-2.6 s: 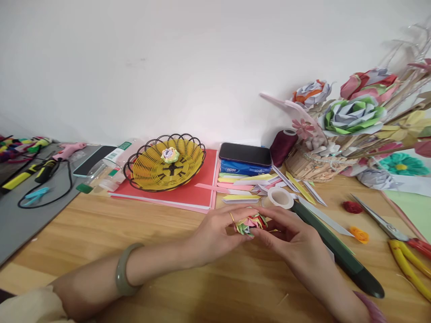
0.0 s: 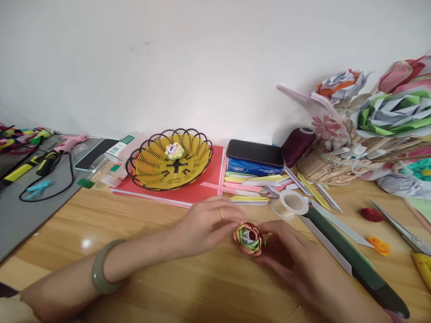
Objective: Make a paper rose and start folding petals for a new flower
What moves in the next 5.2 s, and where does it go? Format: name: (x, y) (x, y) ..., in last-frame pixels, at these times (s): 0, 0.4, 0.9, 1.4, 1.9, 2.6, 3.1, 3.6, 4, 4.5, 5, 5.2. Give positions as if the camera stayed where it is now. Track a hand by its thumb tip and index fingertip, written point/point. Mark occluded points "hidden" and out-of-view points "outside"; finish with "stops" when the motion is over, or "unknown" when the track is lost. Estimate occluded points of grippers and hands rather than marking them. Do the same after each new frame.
pink, yellow and green paper rose: (249, 239) (250, 241) (253, 248) (268, 232) (260, 197) (197, 146) (188, 157) stops
white plastic spool: (290, 205) (290, 205) (290, 205) (290, 205) (290, 205) (290, 205) (290, 205) (290, 205) (305, 209) outside (409, 207) (409, 207)
folded white paper strip: (343, 227) (343, 227) (343, 227) (343, 227) (343, 227) (343, 227) (343, 227) (343, 227) (343, 227) (343, 227) (341, 226) (352, 210)
left hand: (235, 226)/(247, 222) (245, 264)/(245, 226) (253, 261)/(257, 235) (247, 202)/(263, 209) (243, 169)/(271, 182) (198, 140)/(198, 138) (176, 131)/(181, 136) (245, 198)/(248, 192) (248, 196)/(254, 185) (250, 187)/(255, 179) (259, 174)/(257, 179) (282, 192)/(282, 197)
right hand: (260, 253)/(252, 234) (254, 254)/(246, 227) (254, 256)/(244, 230) (273, 243)/(269, 215) (308, 236)/(304, 206) unknown

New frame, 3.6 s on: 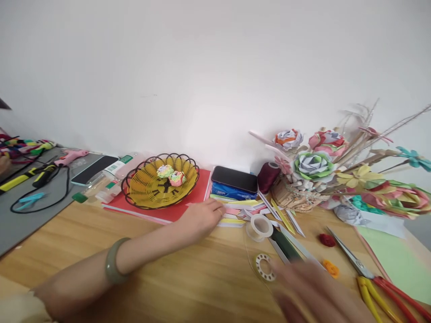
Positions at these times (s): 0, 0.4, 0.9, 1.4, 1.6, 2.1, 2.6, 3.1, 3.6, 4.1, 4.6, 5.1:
white plastic spool: (259, 229) (267, 230) (363, 234) (345, 232) stops
folded white paper strip: (303, 249) (303, 249) (303, 249) (300, 248) (306, 233) (268, 268) (259, 261) (256, 256) (249, 239) (251, 241) hidden hidden
folded green paper strip: hidden hidden hidden hidden hidden (299, 254) (303, 251) (273, 256) (268, 253) (256, 245) (257, 243) (254, 241)
left hand: (221, 219)/(225, 214) (226, 217)/(231, 208) (227, 209)/(233, 202) (232, 198)/(232, 202) (247, 215)/(249, 219) (278, 257)/(276, 268) (277, 259)/(269, 263) (274, 261)/(271, 262) (271, 258)/(268, 254) (268, 251)/(267, 247) (268, 251)/(269, 246) (264, 240)/(265, 242)
right hand: (271, 269)/(258, 240) (272, 233)/(267, 215) (352, 230)/(363, 223) (315, 250)/(318, 262) (315, 244)/(318, 255) (307, 262)/(304, 267) (314, 259)/(314, 268) (278, 259)/(270, 267) (269, 262)/(270, 269) (279, 267)/(266, 248) (277, 269)/(264, 245) (272, 273)/(258, 243)

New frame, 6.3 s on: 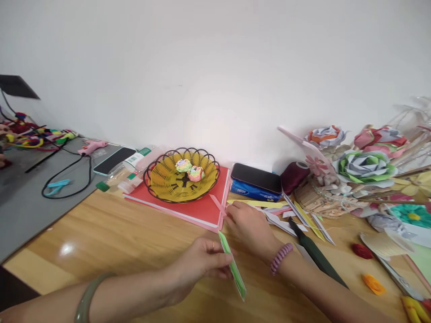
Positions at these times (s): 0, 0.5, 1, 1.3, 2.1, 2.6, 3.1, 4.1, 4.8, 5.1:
folded green paper strip: (232, 264) (247, 237) hidden hidden hidden hidden hidden hidden hidden hidden
folded pink paper strip: (220, 208) (252, 234) (274, 233) (280, 238) (274, 246) (271, 243) hidden hidden hidden hidden
folded yellow paper strip: hidden (266, 205) (266, 205) (266, 205) (257, 205) (286, 236) (276, 255) (276, 269) (271, 271) (280, 257)
left hand: (238, 256)/(236, 263) (255, 235)/(258, 242) (291, 243)/(290, 247) (292, 239)/(293, 244) (281, 237)/(279, 242) (281, 239)/(281, 244) (288, 248)/(285, 259) (288, 245)/(289, 260) (288, 246)/(283, 264) (297, 264)/(286, 281)
right hand: (229, 211)/(230, 220) (269, 255)/(259, 247) (296, 263)/(279, 247) (297, 270)/(282, 244) (280, 208)/(273, 208) (291, 229)/(288, 238) (284, 253)/(280, 257) (275, 302)/(279, 226) (271, 289)/(270, 231) (290, 256)/(282, 238)

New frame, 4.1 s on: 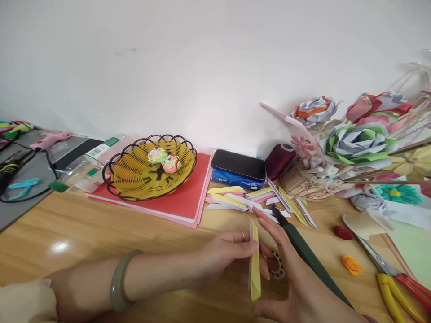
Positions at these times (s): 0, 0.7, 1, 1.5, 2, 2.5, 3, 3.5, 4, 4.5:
folded yellow paper strip: (255, 262) (250, 263) (260, 247) (264, 245) (261, 245) (263, 249) (269, 245) (261, 244) (266, 247) (239, 270)
left hand: (264, 241)/(266, 255) (263, 243)/(260, 260) (274, 261)/(261, 278) (260, 249)/(275, 250) (259, 244)/(266, 242) (260, 248)/(267, 245) (269, 245)/(270, 241) (268, 246)/(269, 240) (262, 241)/(263, 239) (236, 272)/(239, 261)
right hand: (252, 297)/(257, 218) (249, 282)/(247, 224) (269, 249)/(262, 230) (273, 247)/(266, 241) (276, 250)/(257, 237) (280, 251)/(264, 242) (276, 249)/(261, 234) (278, 249)/(261, 236) (272, 251)/(254, 236) (253, 270)/(243, 278)

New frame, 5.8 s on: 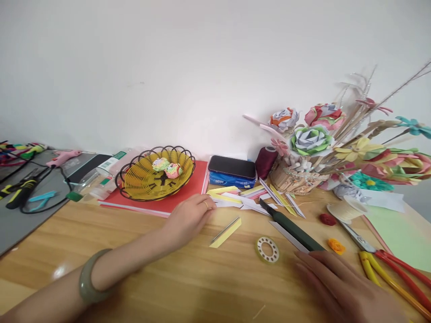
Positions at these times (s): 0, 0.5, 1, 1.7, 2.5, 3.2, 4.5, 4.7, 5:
folded yellow paper strip: (223, 190) (229, 188) (230, 180) (226, 175) (233, 183) (246, 195) (271, 187) (270, 189) (268, 191)
folded green paper strip: hidden hidden hidden hidden (251, 193) (247, 205) (273, 189) (272, 191) (268, 193)
left hand: (211, 209)/(215, 212) (219, 196)/(222, 196) (216, 181)/(220, 181) (213, 179)/(220, 177) (232, 193)/(237, 189) (249, 206)/(257, 201) (239, 202)/(240, 203) (241, 201)/(240, 204) (246, 205)/(240, 204)

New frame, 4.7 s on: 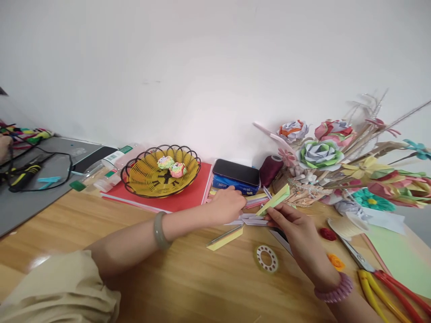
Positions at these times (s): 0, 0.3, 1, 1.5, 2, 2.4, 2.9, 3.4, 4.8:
folded green paper strip: (275, 200) (272, 202) (276, 200) (271, 202) (270, 203) (265, 206) (268, 210) (259, 212) (255, 213)
folded white paper strip: hidden hidden hidden hidden hidden (262, 192) (242, 206) (223, 215) (223, 215)
left hand: (242, 208)/(241, 210) (247, 211)/(241, 210) (248, 215)/(243, 211) (250, 216)/(244, 210) (251, 204)/(250, 203) (263, 197)/(259, 194) (253, 202)/(250, 192) (179, 173)/(176, 163) (164, 166)/(174, 154)
right hand: (265, 208)/(265, 216) (263, 209)/(263, 216) (267, 207)/(266, 212) (264, 209)/(263, 216) (264, 209)/(262, 211) (257, 211)/(257, 210) (259, 216)/(256, 216) (252, 216)/(249, 219) (249, 218)/(246, 221)

